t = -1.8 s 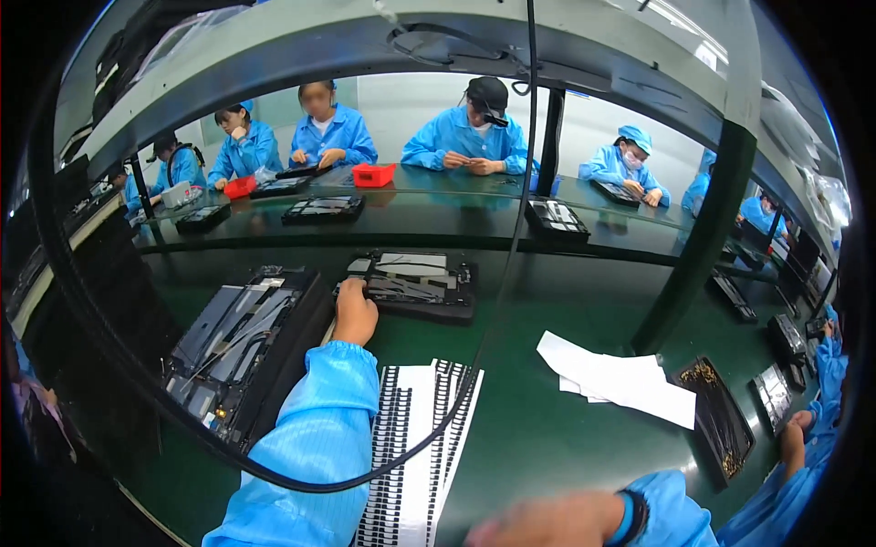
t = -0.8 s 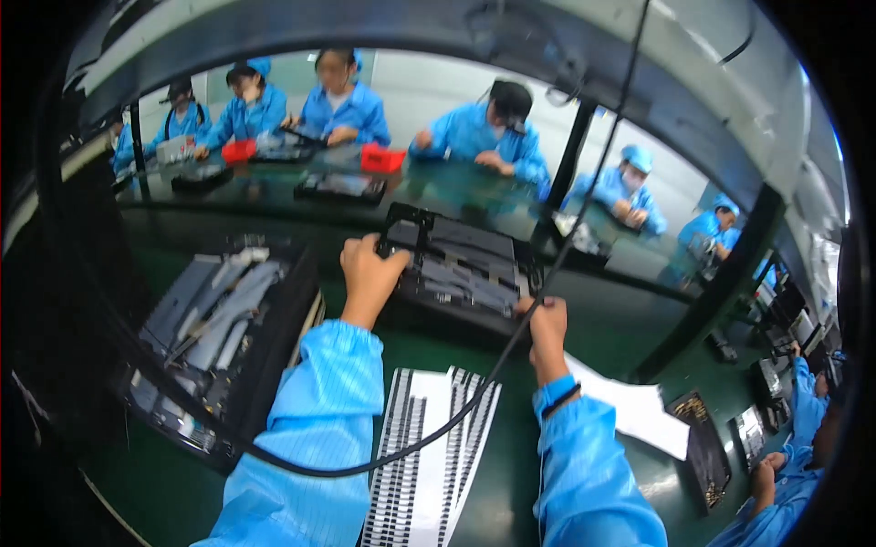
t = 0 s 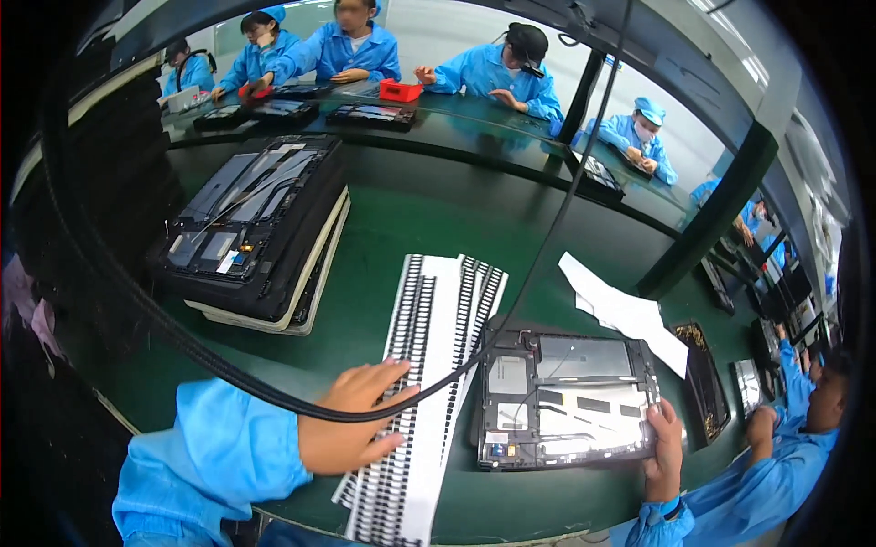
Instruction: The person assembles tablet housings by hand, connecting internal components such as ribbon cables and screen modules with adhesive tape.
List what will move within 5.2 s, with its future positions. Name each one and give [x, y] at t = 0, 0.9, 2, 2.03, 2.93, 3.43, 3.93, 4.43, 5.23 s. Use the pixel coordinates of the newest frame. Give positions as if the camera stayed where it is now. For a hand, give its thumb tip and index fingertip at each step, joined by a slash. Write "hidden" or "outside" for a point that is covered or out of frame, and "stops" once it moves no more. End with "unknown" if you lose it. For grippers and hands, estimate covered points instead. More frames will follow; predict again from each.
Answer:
left hand: [401, 441]/[415, 390] [424, 388]/[428, 339] [497, 491]/[521, 483] [497, 492]/[519, 485] [517, 489]/[524, 482] [515, 489]/[522, 482] [517, 498]/[539, 477] [392, 368]/[396, 325] [392, 368]/[397, 318]
right hand: [653, 405]/[646, 394] [418, 297]/[426, 301] [571, 467]/[575, 459] [572, 468]/[576, 459] [580, 475]/[589, 459] [570, 474]/[581, 456] [574, 468]/[577, 456] [465, 369]/[466, 360] [432, 501]/[440, 486]

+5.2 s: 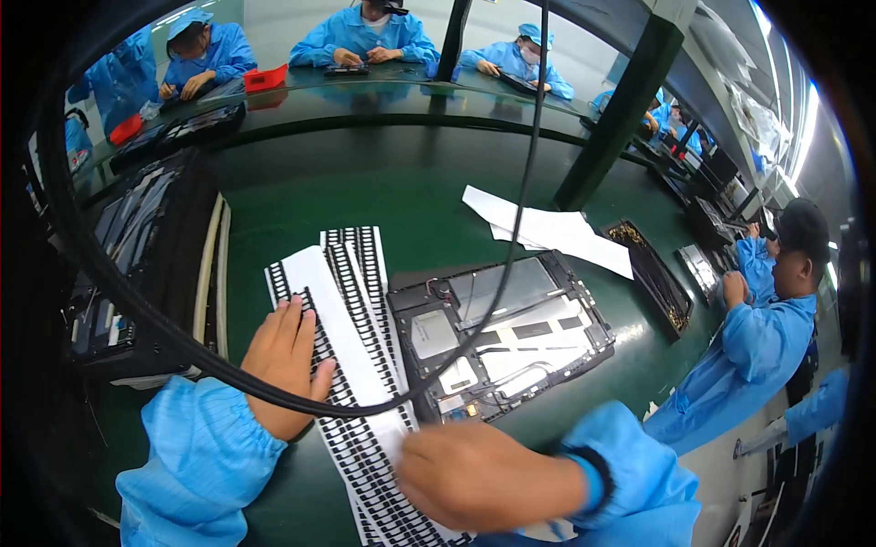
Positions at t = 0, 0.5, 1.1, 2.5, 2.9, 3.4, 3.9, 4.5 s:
left hand: [322, 367]/[307, 314] [530, 437]/[550, 408] [527, 419]/[539, 403] [552, 411]/[557, 393] [573, 413]/[577, 385] [571, 418]/[575, 392] [550, 412]/[555, 393] [547, 401]/[559, 384]
right hand: [413, 491]/[414, 474] [613, 354]/[615, 350] [594, 368]/[594, 363] stops

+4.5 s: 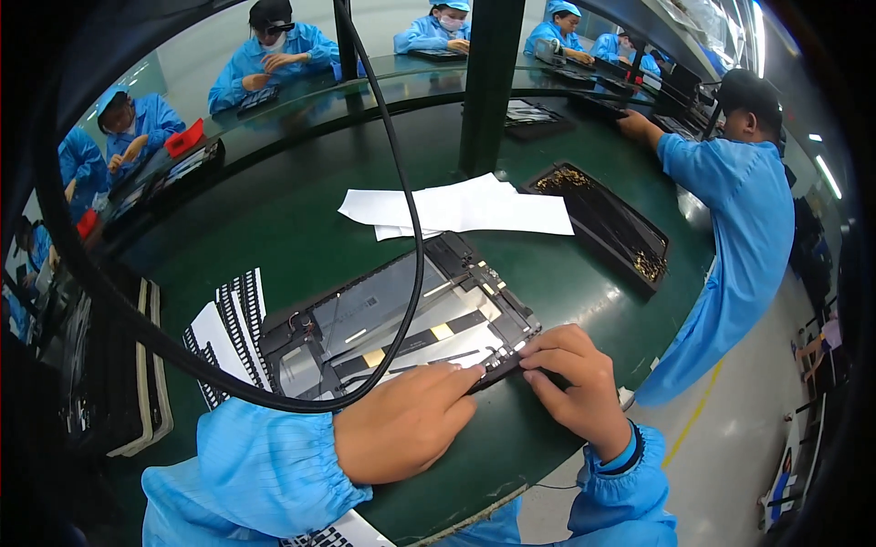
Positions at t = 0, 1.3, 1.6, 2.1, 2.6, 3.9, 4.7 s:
tablet housing on black foam tray: [400, 328] [413, 335] [408, 338] [431, 299] [97, 271] [82, 343] [69, 350]
left hand: [459, 424]/[471, 402] [341, 327]/[332, 289] [342, 327]/[329, 285] [358, 274]/[344, 257] [56, 289]/[67, 259] [59, 366]/[64, 347] [284, 484]/[244, 426]
right hand: [532, 376]/[528, 364] [438, 465]/[432, 423] [427, 471]/[433, 419] [470, 431]/[522, 365] [111, 282]/[125, 222] [83, 331]/[116, 288] [324, 479]/[295, 433]

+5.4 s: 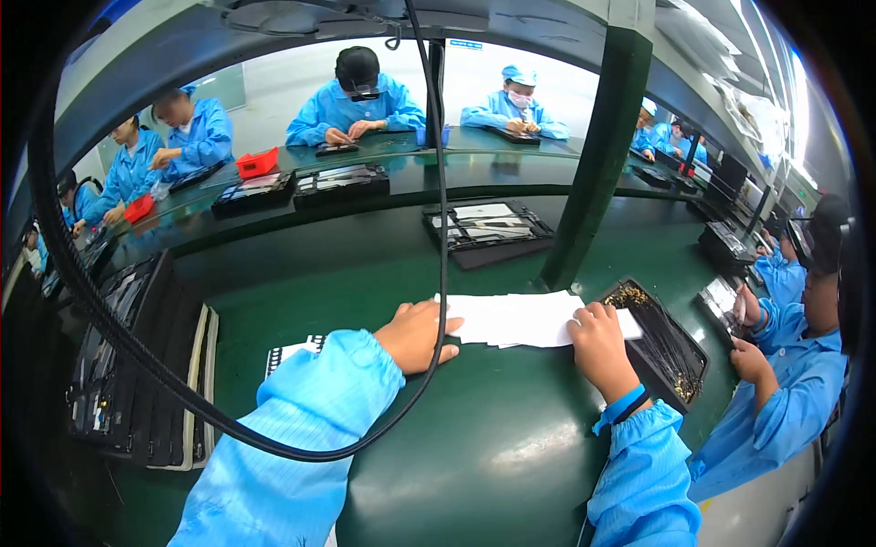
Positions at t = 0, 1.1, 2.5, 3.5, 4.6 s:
tablet housing on black foam tray: [486, 228] [454, 233] [425, 217] [407, 497] [407, 497]
bunch of white backing papers: [527, 319] [514, 334] stops
left hand: [452, 356]/[460, 323] [435, 273]/[415, 251] [352, 234]/[330, 213] [307, 480]/[301, 445] [307, 472]/[304, 433]
right hand: [581, 338]/[579, 332] [503, 251]/[495, 235] [554, 209]/[538, 216] [446, 431]/[443, 419] [290, 396]/[303, 388]

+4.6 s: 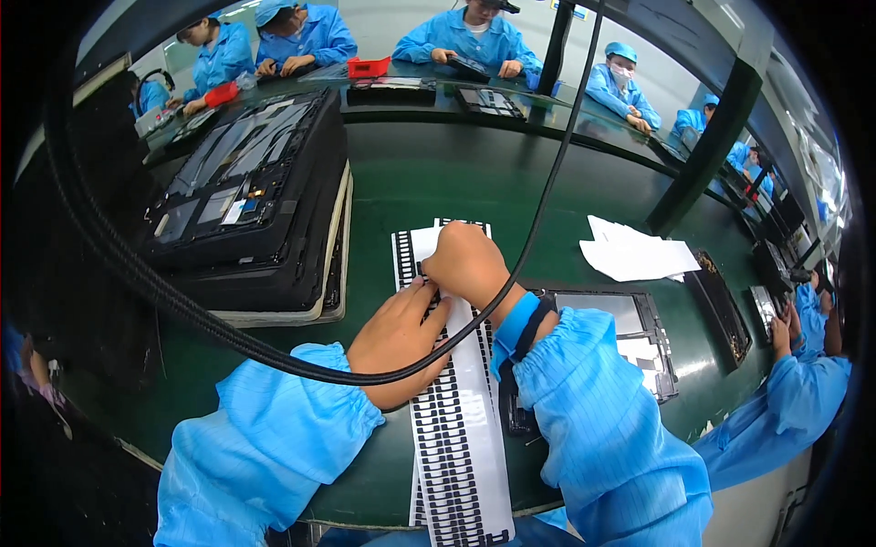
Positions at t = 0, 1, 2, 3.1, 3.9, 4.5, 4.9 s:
left hand: [439, 345]/[449, 300] [485, 452]/[521, 431] [539, 432]/[563, 418] [549, 454]/[566, 443] [548, 462]/[565, 444] [536, 458]/[555, 441] [536, 456]/[556, 440]
right hand: [433, 264]/[444, 260] [675, 398]/[675, 398] [601, 436]/[607, 425] [600, 441]/[604, 422] [597, 437]/[604, 424] [598, 429]/[606, 420] [590, 433]/[594, 418]

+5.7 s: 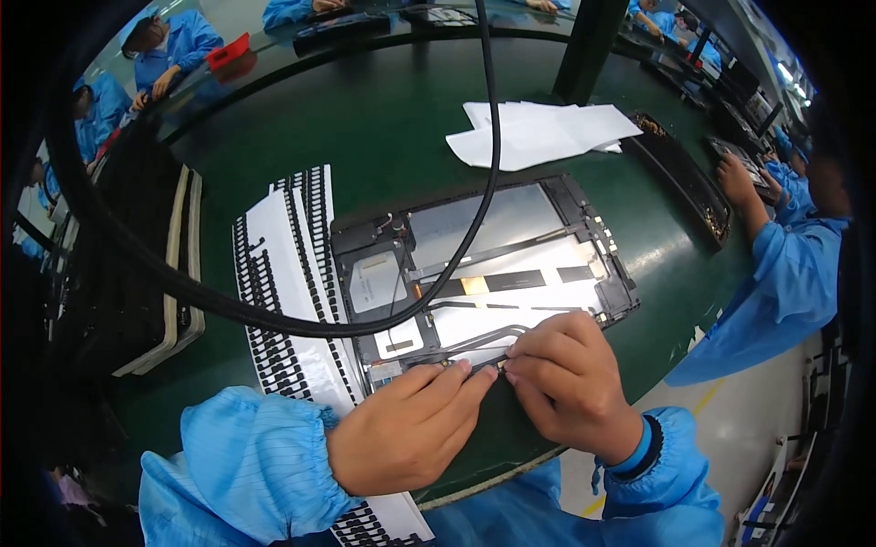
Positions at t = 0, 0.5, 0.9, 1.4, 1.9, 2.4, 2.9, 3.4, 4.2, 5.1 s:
left hand: [453, 426]/[471, 397] [277, 320]/[268, 286] [286, 321]/[276, 276] [274, 320]/[270, 278] [524, 417]/[553, 382] [521, 405]/[544, 381] [522, 402]/[544, 381] [543, 393]/[559, 370] [543, 389]/[555, 369] [541, 383]/[562, 359]
right hand: [525, 377]/[520, 367] [375, 290]/[368, 277] [265, 251]/[280, 239] [375, 278]/[395, 271] [633, 332]/[633, 329] [605, 343]/[606, 340] unknown

